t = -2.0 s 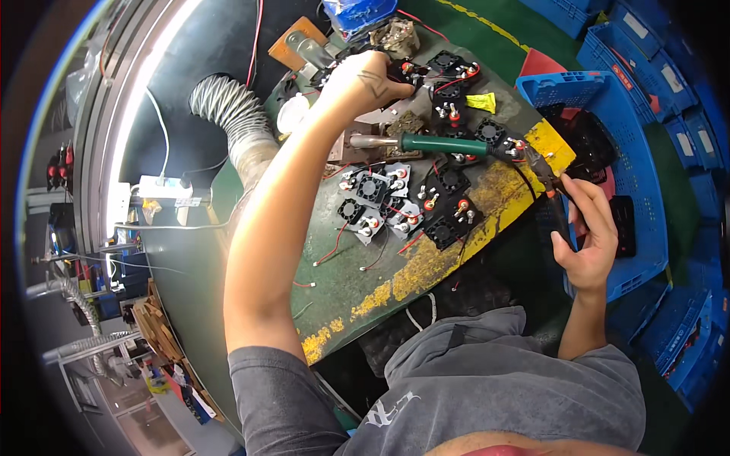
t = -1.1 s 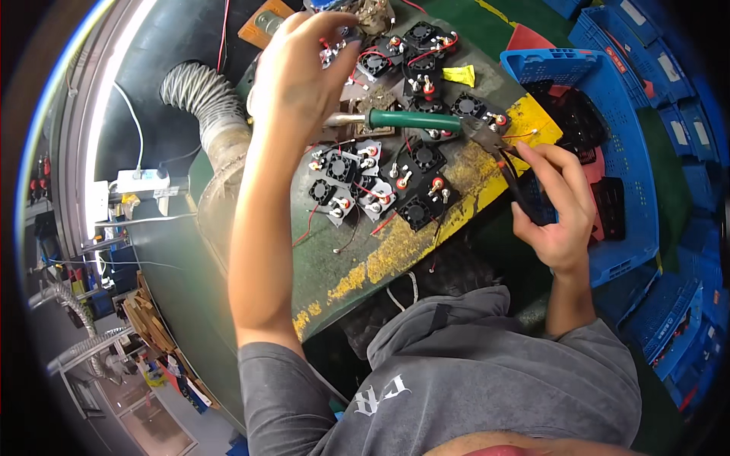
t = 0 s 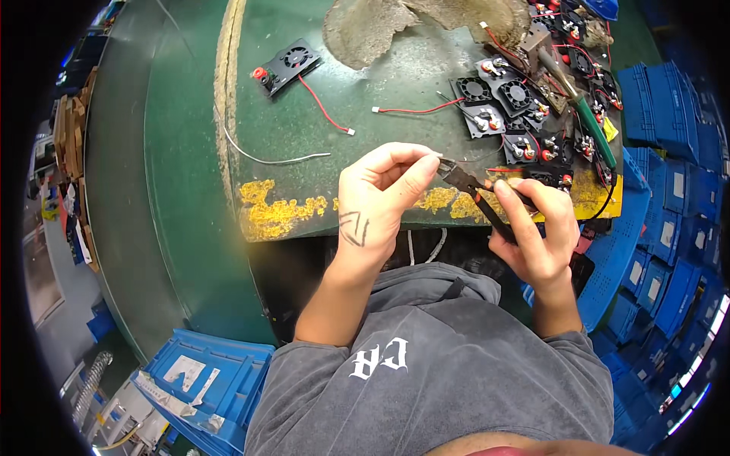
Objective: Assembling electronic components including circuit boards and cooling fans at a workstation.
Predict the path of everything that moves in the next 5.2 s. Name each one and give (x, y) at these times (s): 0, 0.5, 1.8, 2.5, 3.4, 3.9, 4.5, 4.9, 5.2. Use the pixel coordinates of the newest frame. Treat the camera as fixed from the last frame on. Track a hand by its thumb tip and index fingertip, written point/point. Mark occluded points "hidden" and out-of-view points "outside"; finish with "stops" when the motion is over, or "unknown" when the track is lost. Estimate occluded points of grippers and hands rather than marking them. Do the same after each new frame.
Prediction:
cutting pliers with black and orange handles: (479, 192) (465, 187) (448, 202) (451, 195) (445, 190) (445, 191) (449, 192) (454, 192) (456, 195)
left hand: (430, 161)/(432, 152) (387, 154)/(394, 145) (391, 173)/(405, 159) (401, 172)/(406, 157) unknown
right hand: (506, 220)/(502, 186) (499, 215)/(488, 180) (472, 241)/(468, 179) (477, 222)/(469, 172) (462, 217)/(459, 173) (462, 216)/(458, 173) (468, 221)/(457, 168) (477, 221)/(465, 164) (482, 218)/(470, 167)

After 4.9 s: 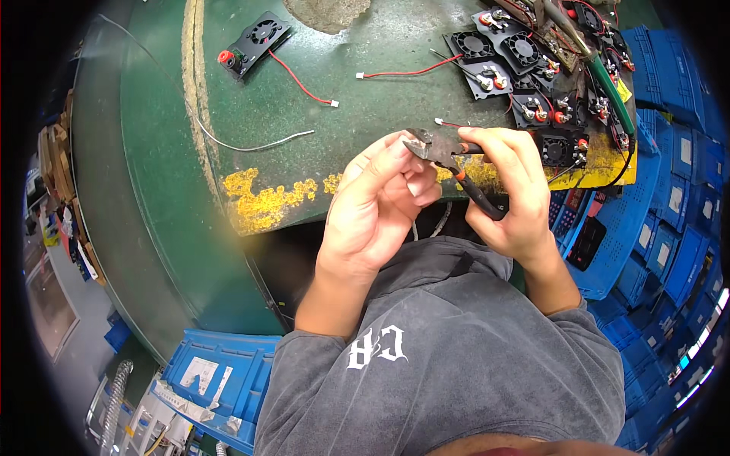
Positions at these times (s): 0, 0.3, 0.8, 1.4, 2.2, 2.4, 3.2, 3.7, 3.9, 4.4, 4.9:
cutting pliers with black and orange handles: (459, 163) (462, 166) (461, 167) (463, 166) (463, 167) (462, 165) (441, 132) outside outside outside outside
left hand: (387, 144)/(409, 142) (395, 147)/(414, 141) (393, 143)/(410, 147) (398, 141)/(414, 139) (399, 144)/(414, 145) (404, 141)/(416, 136) (506, 236)/(425, 119) (452, 3)/(437, 7) outside outside outside
right hand: (486, 193)/(470, 131) (492, 190)/(476, 133) (489, 190)/(475, 142) (489, 192)/(474, 144) (487, 193)/(474, 140) (486, 192)/(474, 143) (435, 191)/(426, 147) (402, 12)/(384, 12) outside outside outside

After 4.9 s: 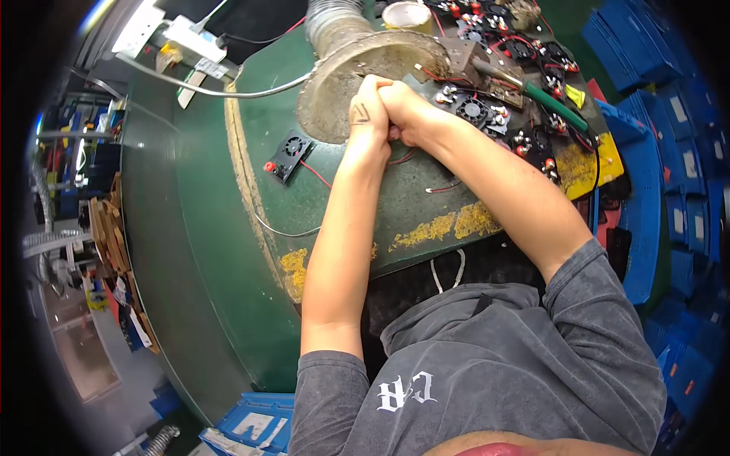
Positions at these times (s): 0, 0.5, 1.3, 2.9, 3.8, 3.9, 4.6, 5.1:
cutting pliers with black and orange handles: (368, 78) (371, 79) (373, 82) (417, 233) stops
left hand: (379, 76)/(387, 87) (382, 79)/(390, 91) (381, 82)/(392, 95) (383, 224)/(379, 214) (377, 232)/(376, 221) (378, 232)/(376, 221) (377, 231)/(376, 218) (376, 225)/(375, 214)
right hand: (363, 98)/(357, 103) (365, 98)/(359, 107) (366, 104)/(357, 112) (448, 261)/(419, 222) (447, 257)/(425, 218) (447, 257)/(425, 222) (454, 251)/(430, 219) (455, 246)/(431, 217)

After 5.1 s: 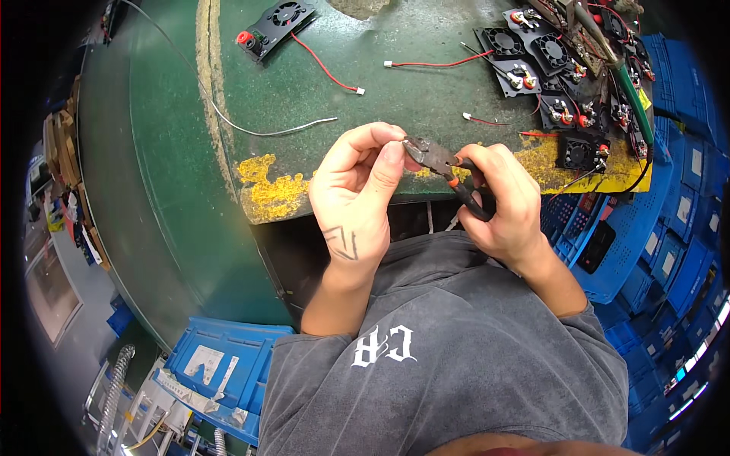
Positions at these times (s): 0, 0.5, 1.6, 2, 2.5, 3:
cutting pliers with black and orange handles: (453, 173) (453, 163) (409, 150) (415, 150) stops
black fan plate with red terminal and wire: (277, 28) (277, 28) (277, 28) (280, 25) (250, 11) outside
left hand: (396, 145)/(395, 127) (399, 134)/(399, 125) (216, 21)/(220, 19) (295, 34)/outside (262, 21)/(249, 13) (291, 1)/outside
right hand: (476, 193)/(463, 151) (476, 191)/(467, 147) (430, 182)/(430, 122) (427, 180)/(438, 121) (428, 182)/(438, 126) (429, 182)/(437, 128)

